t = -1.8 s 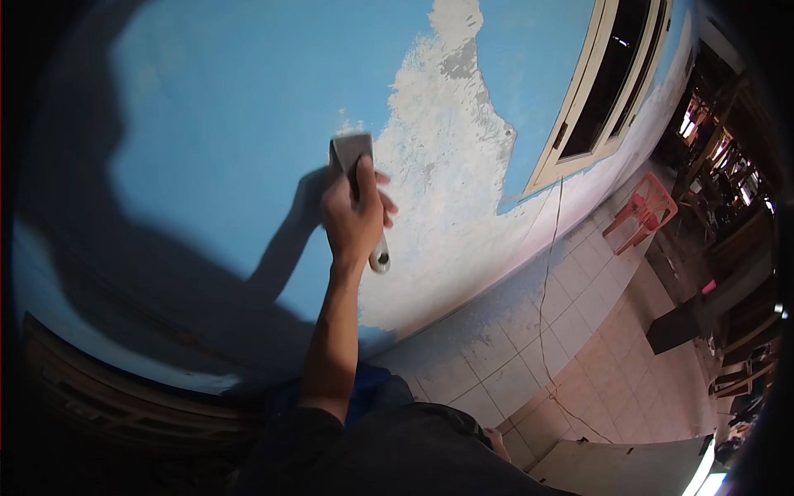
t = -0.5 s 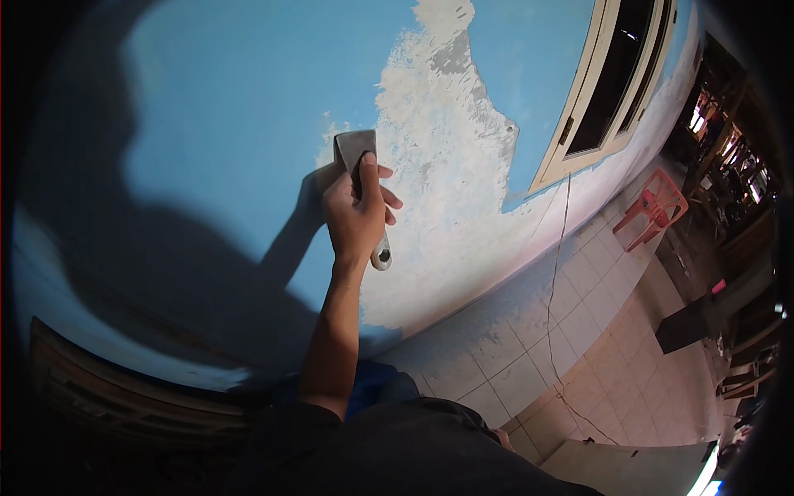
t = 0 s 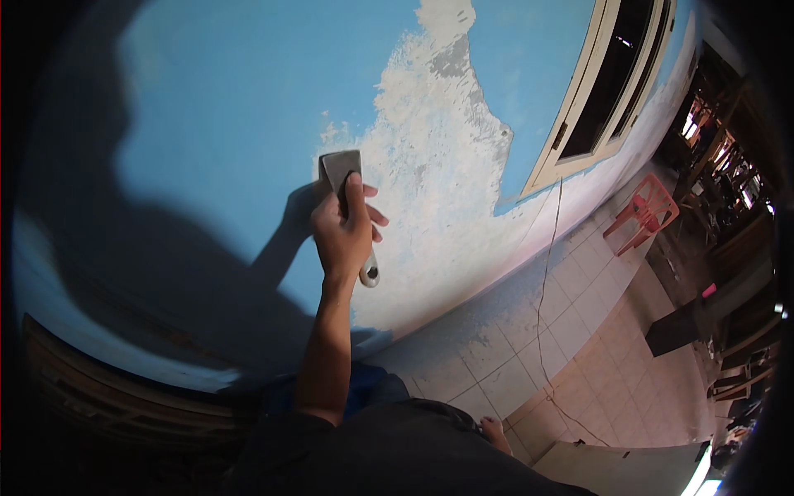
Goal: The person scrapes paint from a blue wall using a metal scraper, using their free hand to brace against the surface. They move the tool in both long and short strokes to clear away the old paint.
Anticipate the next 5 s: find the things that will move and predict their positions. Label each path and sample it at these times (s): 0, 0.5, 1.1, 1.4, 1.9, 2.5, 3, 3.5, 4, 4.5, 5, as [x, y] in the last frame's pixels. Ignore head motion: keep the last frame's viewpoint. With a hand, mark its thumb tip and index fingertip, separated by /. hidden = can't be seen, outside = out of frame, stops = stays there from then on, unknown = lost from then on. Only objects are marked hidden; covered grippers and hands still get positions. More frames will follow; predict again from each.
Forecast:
metal paint scraper: [346, 185] [340, 175] [340, 173] [344, 156] [331, 180] [334, 154] [344, 182] [360, 173] [360, 141] [360, 162] [360, 163]
left hand: [364, 170]/[377, 191] [353, 170]/[367, 193] [355, 162]/[369, 186] [358, 152]/[372, 178] [347, 166]/[362, 192] [350, 151]/[359, 181] [360, 171]/[369, 200] [375, 159]/[388, 182] [373, 134]/[391, 160] [376, 148]/[387, 173] [376, 156]/[382, 180]

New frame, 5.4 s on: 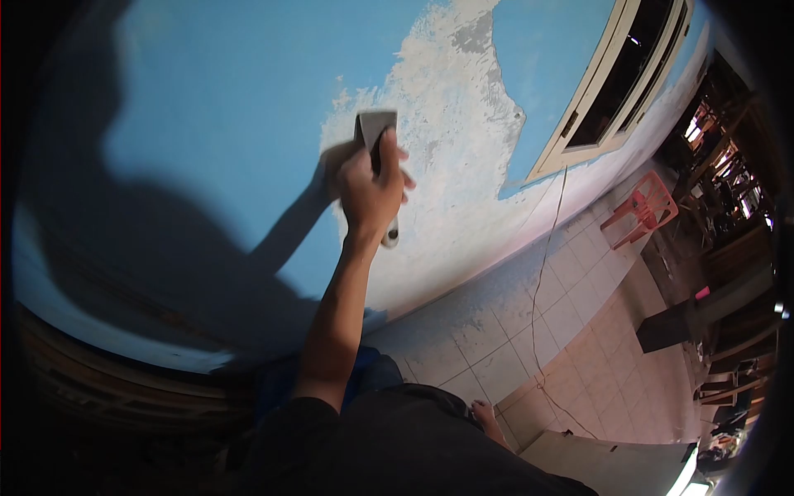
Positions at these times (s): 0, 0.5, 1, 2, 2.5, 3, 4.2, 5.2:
metal paint scraper: [380, 141] [380, 124] [369, 142] [373, 113] [368, 123] [377, 94] [391, 42] [366, 97]
left hand: [396, 134]/[404, 161] [394, 120]/[408, 147] [382, 128]/[401, 157] [390, 104]/[400, 137] [388, 108]/[396, 142] [395, 87]/[405, 121] [413, 37]/[424, 73] [386, 87]/[397, 123]
right hand: [470, 402]/[469, 403] [469, 419]/[470, 417] [476, 412]/[477, 411] [470, 414]/[471, 413] stops

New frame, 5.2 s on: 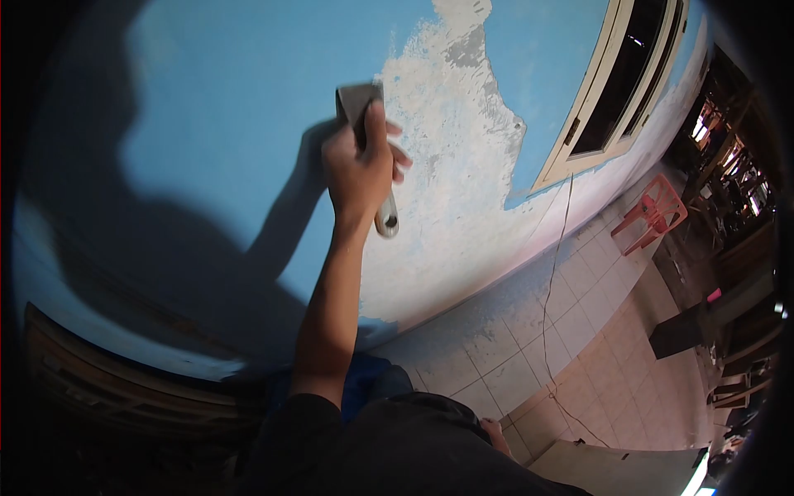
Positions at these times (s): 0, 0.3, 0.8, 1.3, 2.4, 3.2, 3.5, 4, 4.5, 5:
metal paint scraper: [365, 117] [366, 109] [367, 78] [354, 121] [348, 127] [348, 149] [348, 143] [358, 112] [360, 109] [368, 117]
left hand: [382, 107]/[395, 140] [384, 94]/[396, 128] [383, 78]/[395, 113] [372, 104]/[386, 137] [364, 117]/[378, 151] [365, 132]/[377, 165] [367, 130]/[376, 164] [381, 113]/[373, 149] [383, 108]/[372, 146] [394, 111]/[384, 146]

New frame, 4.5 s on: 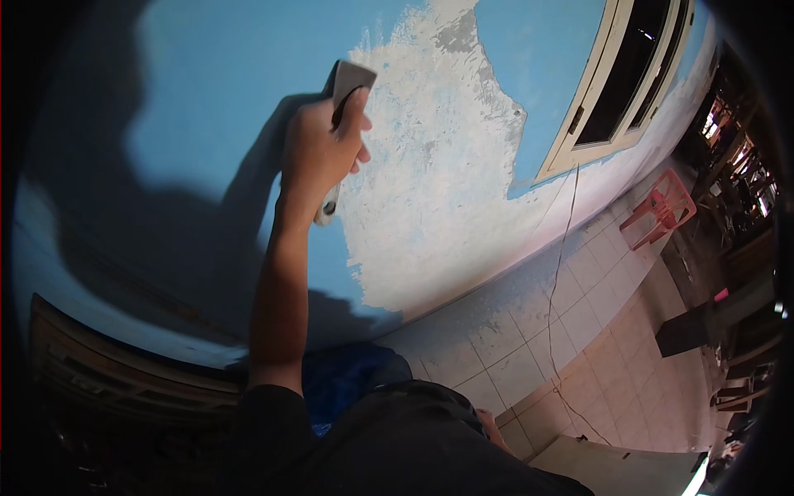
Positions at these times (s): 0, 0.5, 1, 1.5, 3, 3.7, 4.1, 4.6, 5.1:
metal paint scraper: [349, 97] [356, 104] [372, 96] [374, 101] [356, 164] [337, 137] [336, 139] [332, 153] [331, 135]
left hand: [370, 95]/[362, 133] [382, 97]/[374, 132] [390, 90]/[395, 123] [392, 91]/[402, 122] [371, 151]/[385, 179] [349, 128]/[365, 162] [348, 132]/[365, 161] [347, 138]/[361, 169] [345, 129]/[356, 161]

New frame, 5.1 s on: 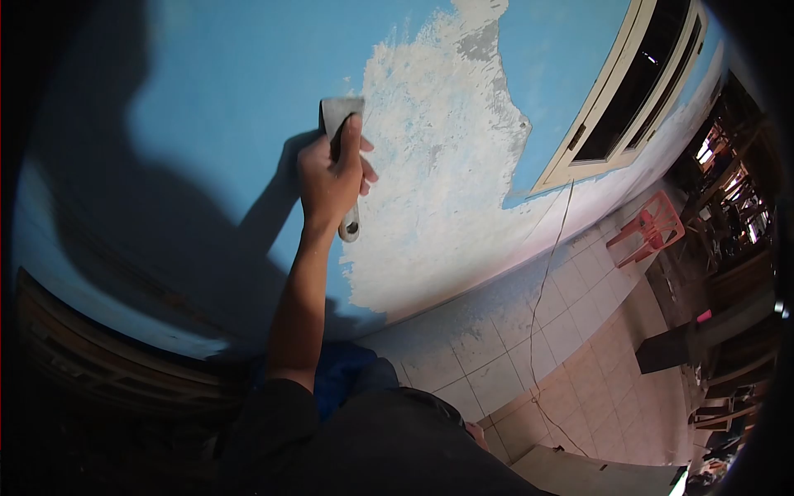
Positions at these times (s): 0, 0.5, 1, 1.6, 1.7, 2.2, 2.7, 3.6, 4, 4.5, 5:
metal paint scraper: [344, 128] [341, 134] [340, 112] [342, 132] [342, 129] [347, 105] [347, 102] [332, 127] [330, 127] [323, 126] [332, 80]
left hand: [360, 123]/[366, 156] [356, 126]/[365, 161] [357, 105]/[364, 144] [359, 115]/[369, 151] [360, 116]/[369, 153] [364, 99]/[373, 137] [368, 85]/[379, 123] [352, 111]/[361, 148] [350, 111]/[360, 149] [342, 110]/[348, 149] [355, 73]/[357, 113]

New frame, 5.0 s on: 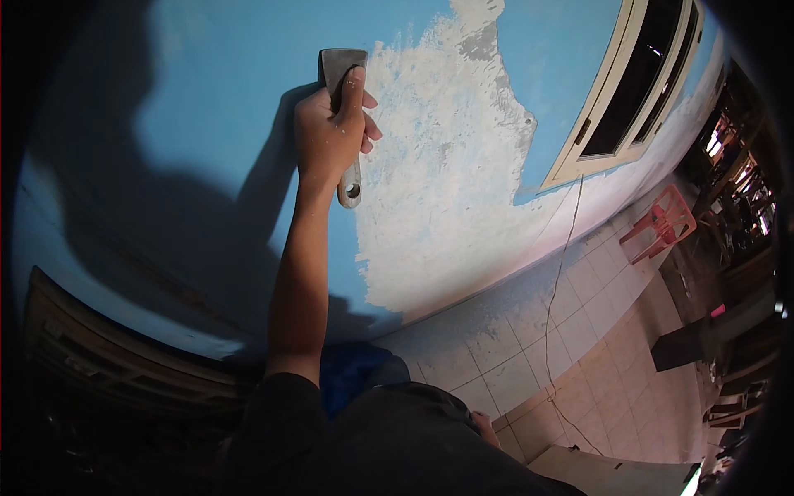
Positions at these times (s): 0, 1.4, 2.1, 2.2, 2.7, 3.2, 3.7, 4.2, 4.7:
metal paint scraper: [344, 83] [345, 306] [345, 304] [344, 304] [354, 298] [391, 263] [417, 173] [373, 131] [369, 117]
left hand: [365, 76]/[369, 114] [353, 303]/[357, 315] [349, 301]/[354, 305] [349, 300]/[356, 302] [354, 296]/[358, 292] [243, 252]/[257, 258] [257, 260]/[250, 258] [241, 254]/[240, 267] [239, 252]/[239, 268]
right hand: [469, 412]/[469, 412] [477, 393]/[474, 396] [406, 294]/[410, 264] [431, 289]/[414, 262] [352, 324]/[370, 298] [384, 288]/[401, 258] [404, 214]/[422, 174] [376, 177]/[372, 138] [369, 157]/[367, 123]

